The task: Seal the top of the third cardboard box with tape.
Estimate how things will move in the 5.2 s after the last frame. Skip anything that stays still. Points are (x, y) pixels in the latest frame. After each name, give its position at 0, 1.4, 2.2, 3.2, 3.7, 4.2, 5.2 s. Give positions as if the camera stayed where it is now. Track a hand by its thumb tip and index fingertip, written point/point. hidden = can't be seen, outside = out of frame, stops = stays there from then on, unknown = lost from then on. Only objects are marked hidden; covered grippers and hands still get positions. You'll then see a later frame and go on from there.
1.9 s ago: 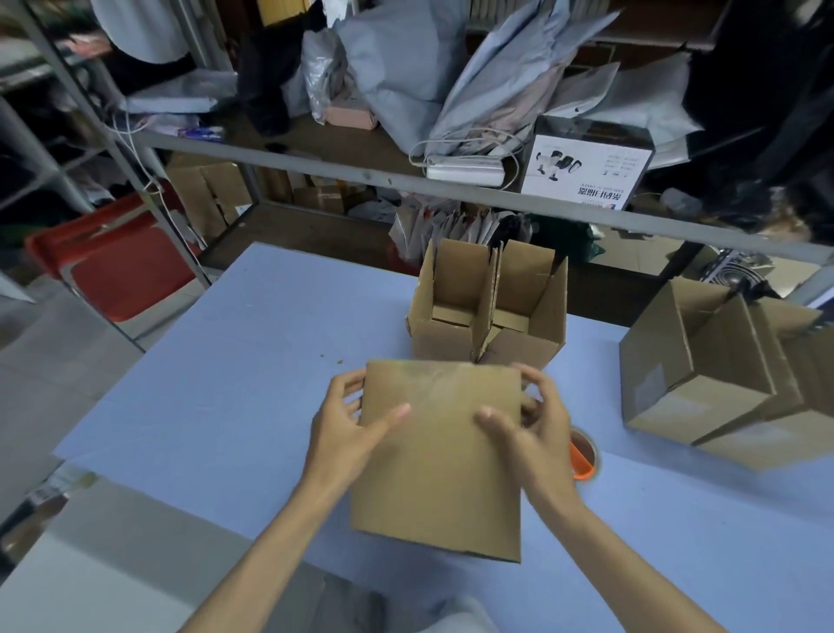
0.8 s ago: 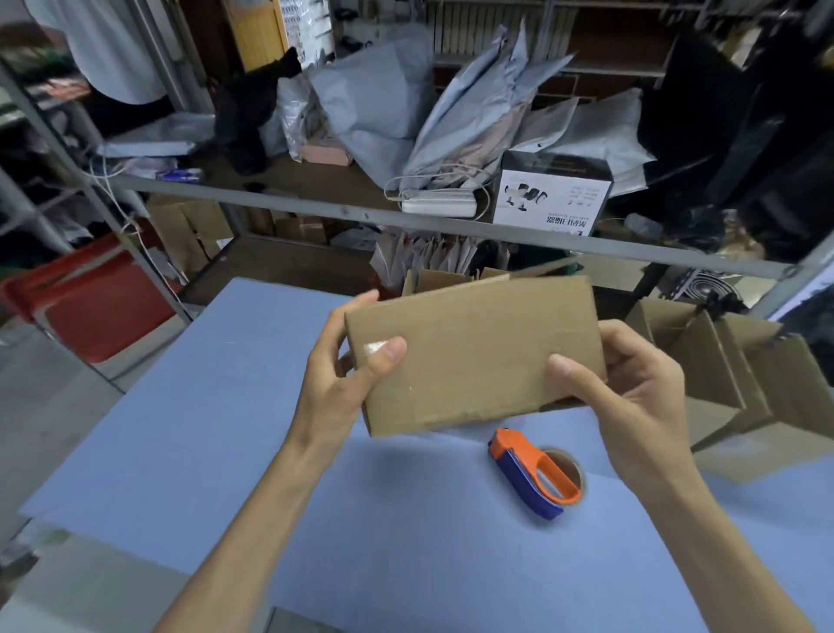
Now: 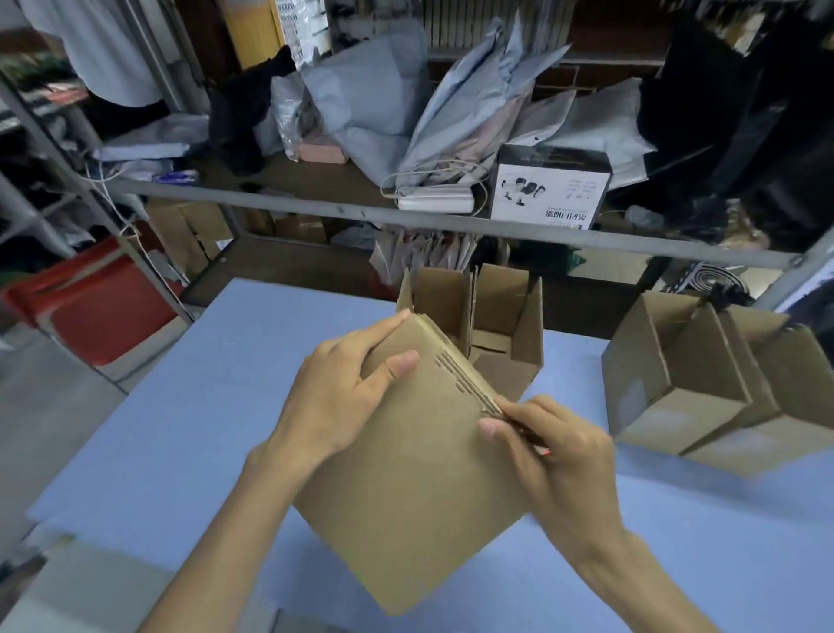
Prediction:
brown cardboard box: (410, 463) (393, 467) (382, 464) stops
orange and blue tape dispenser: hidden (538, 461) (542, 458) (496, 480) (493, 487) (519, 521) (532, 474)
left hand: (409, 349)/(407, 302) (464, 487)/(446, 413) (490, 433)/(495, 434) (452, 449)/(453, 462) (440, 460)/(445, 470) (408, 471)/(405, 481) (435, 439)/(426, 446)
right hand: (489, 419)/(494, 414) (520, 487)/(547, 470) (542, 495)/(555, 481) (483, 524)/(507, 476) (491, 524)/(509, 483) (521, 563)/(537, 517) (534, 506)/(547, 466)

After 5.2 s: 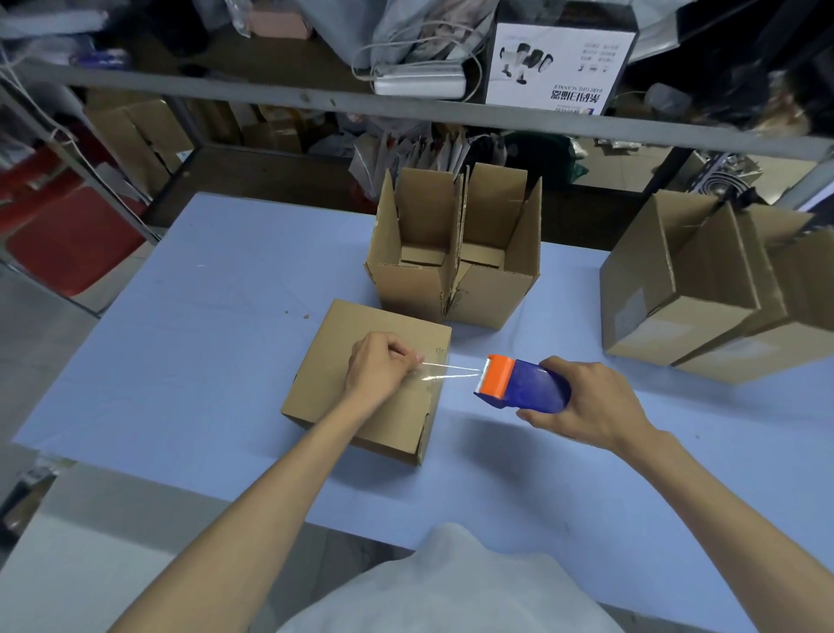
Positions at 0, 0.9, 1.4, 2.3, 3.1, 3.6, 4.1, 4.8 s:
orange and blue tape dispenser: (523, 385) (516, 389) (502, 391) (505, 365) (493, 374) (527, 405) (522, 412) (476, 411)
left hand: (422, 354)/(412, 361) (419, 370)/(407, 379) (427, 373)/(438, 364) (431, 364)/(459, 358) (438, 353)/(441, 360) (399, 372)/(396, 380) (402, 379)/(385, 367) (424, 399)/(420, 388)
right hand: (523, 415)/(538, 377) (514, 420)/(527, 374) (494, 416)/(513, 375) (496, 390)/(514, 348) (484, 412)/(494, 352) (524, 440)/(534, 395) (515, 443)/(526, 399) (470, 433)/(486, 396)

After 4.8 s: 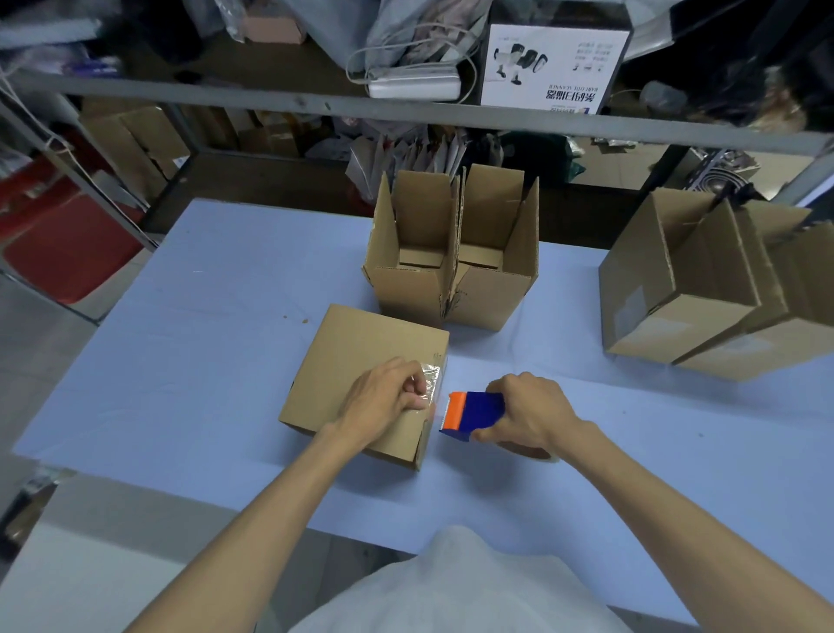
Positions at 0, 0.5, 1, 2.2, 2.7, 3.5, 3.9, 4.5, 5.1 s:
brown cardboard box: (365, 385) (363, 386) (368, 378) (419, 409) (417, 410) (419, 394) (420, 390) (427, 397) (566, 354)
orange and blue tape dispenser: (477, 414) (485, 385) (520, 380) (542, 386) stops
left hand: (425, 403)/(421, 392) (432, 402)/(439, 406) (446, 378)/(445, 326) (404, 372)/(351, 349) (409, 364)/(351, 355) (414, 349)/(401, 370) (424, 409)/(419, 348) (419, 356)/(406, 361) (483, 239)/(489, 232)
right hand: (472, 436)/(487, 398) (480, 407)/(505, 381) (524, 410)/(519, 364) (445, 374)/(489, 335) (435, 359)/(487, 332) (438, 370)/(434, 351) (435, 393)/(431, 335) (448, 368)/(438, 337) (606, 328)/(652, 248)

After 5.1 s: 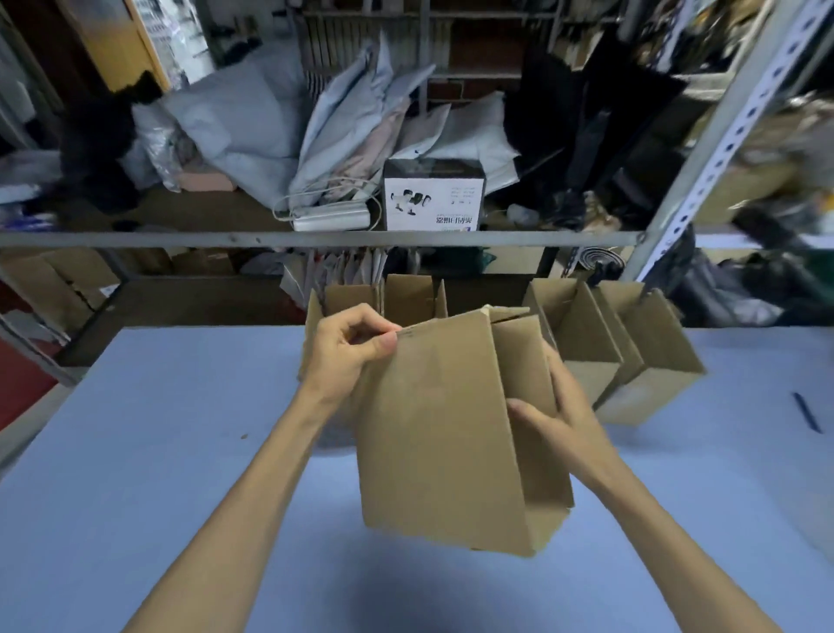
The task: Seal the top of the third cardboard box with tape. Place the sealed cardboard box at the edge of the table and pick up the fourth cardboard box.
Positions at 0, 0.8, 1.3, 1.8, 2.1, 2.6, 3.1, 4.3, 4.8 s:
brown cardboard box: (456, 428) (513, 333) (499, 344) (498, 351) (506, 346) stops
brown cardboard box: (414, 298) (414, 298) (414, 298) (414, 298) (428, 319) (430, 331) (458, 373) (334, 535) (313, 511)
left hand: (397, 340)/(399, 335) (499, 301)/(493, 284) (483, 317)/(477, 286) (488, 321)/(473, 289) (453, 310)/(458, 301) (421, 348)/(440, 339) (450, 338)/(449, 308) (383, 451)/(381, 442) (387, 451)/(376, 420)
right hand: (506, 399)/(525, 332) (568, 317)/(584, 253) (549, 323)/(540, 285) (545, 326)/(536, 294) (545, 311)/(543, 297) (490, 363)/(478, 332) (478, 327)/(477, 308) (381, 468)/(388, 482) (382, 507)/(391, 521)

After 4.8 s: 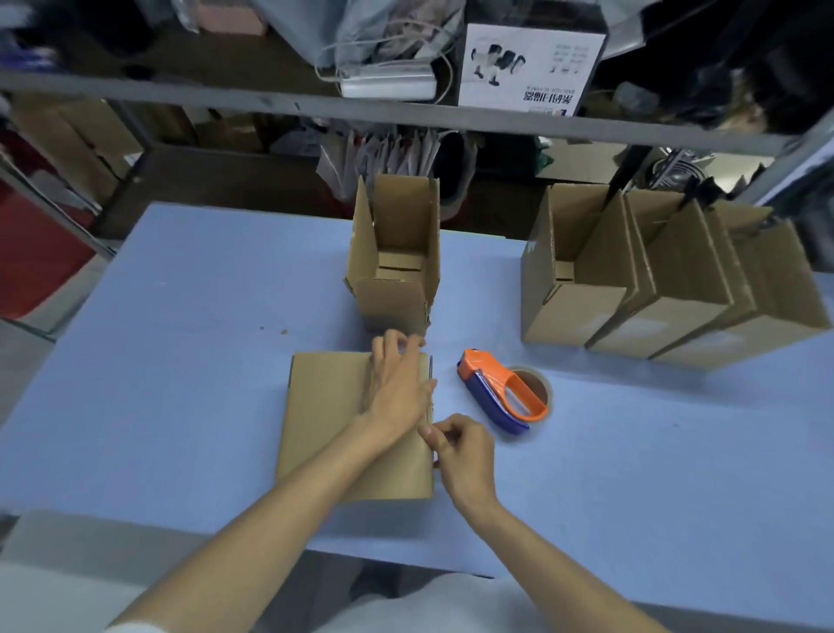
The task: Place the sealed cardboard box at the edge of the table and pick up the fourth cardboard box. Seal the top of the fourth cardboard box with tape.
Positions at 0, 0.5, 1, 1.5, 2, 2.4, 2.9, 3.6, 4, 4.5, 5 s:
brown cardboard box: (354, 426) (349, 432) (343, 439) (343, 439) (343, 439) (343, 439) (343, 439) (346, 439) stops
orange and blue tape dispenser: (504, 390) (502, 382) (500, 390) (480, 403) (475, 403) (466, 406) (487, 425) (502, 430) (497, 429) (470, 434) (488, 421)
left hand: (432, 374)/(422, 340) (428, 423)/(396, 361) (427, 398)/(449, 364) (442, 387)/(449, 383) (418, 393)/(425, 401) (403, 401)/(413, 409) (383, 413)/(388, 421) (402, 424)/(395, 432) (409, 423)/(379, 413) (417, 437)/(420, 426) (415, 439)/(431, 437)
right hand: (424, 428)/(432, 443) (492, 414)/(511, 392) (507, 424)/(520, 419) (505, 430)/(493, 390) (475, 442)/(487, 395) (464, 446)/(478, 399) (498, 461)/(501, 425) (503, 467)/(510, 418) (499, 462)/(505, 414) (475, 459)/(490, 428) (491, 449)/(504, 417)

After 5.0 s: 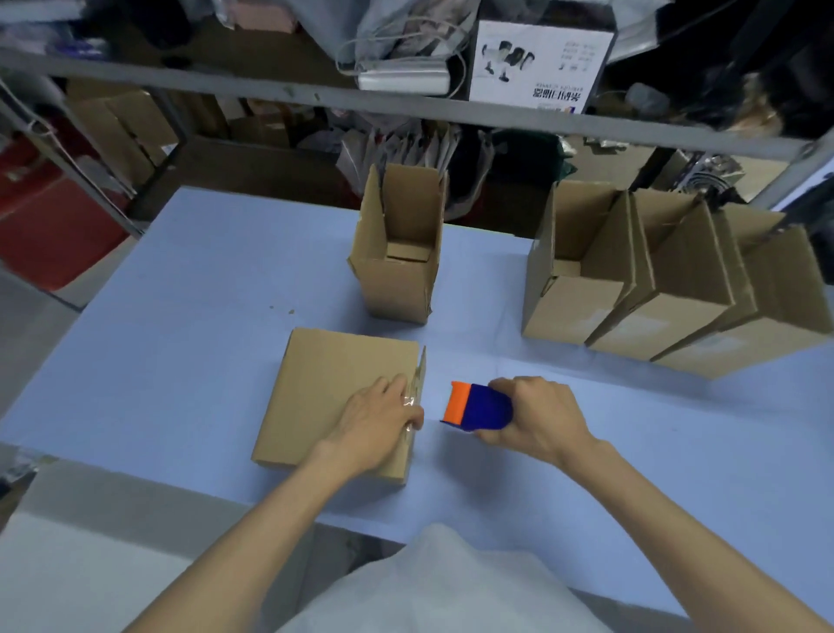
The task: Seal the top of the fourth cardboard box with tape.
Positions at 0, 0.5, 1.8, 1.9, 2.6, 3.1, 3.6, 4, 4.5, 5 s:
brown cardboard box: (340, 405) (337, 406) (337, 406) (337, 406) (337, 407) (336, 407) (338, 407) (336, 405) (339, 404) (392, 352)
orange and blue tape dispenser: (478, 406) (481, 379) (482, 392) (482, 392) (474, 389) (472, 388) (455, 394) (480, 365) (490, 373) (500, 393)
left hand: (405, 417)/(421, 417) (427, 360)/(440, 372) (383, 372)/(376, 378) (382, 371)/(376, 376) (395, 380)/(387, 384) (400, 379)/(379, 364) (402, 392)/(412, 381) (408, 389)/(424, 393) (422, 377)/(420, 344) (360, 332)/(343, 312)
right hand: (476, 429)/(492, 401) (473, 422)/(482, 350) (481, 425)/(482, 377) (481, 425)/(483, 375) (469, 415)/(479, 369) (469, 413)/(476, 368) (460, 406)/(464, 386) (484, 386)/(494, 349) (488, 395)/(480, 366) (433, 337)/(473, 300)

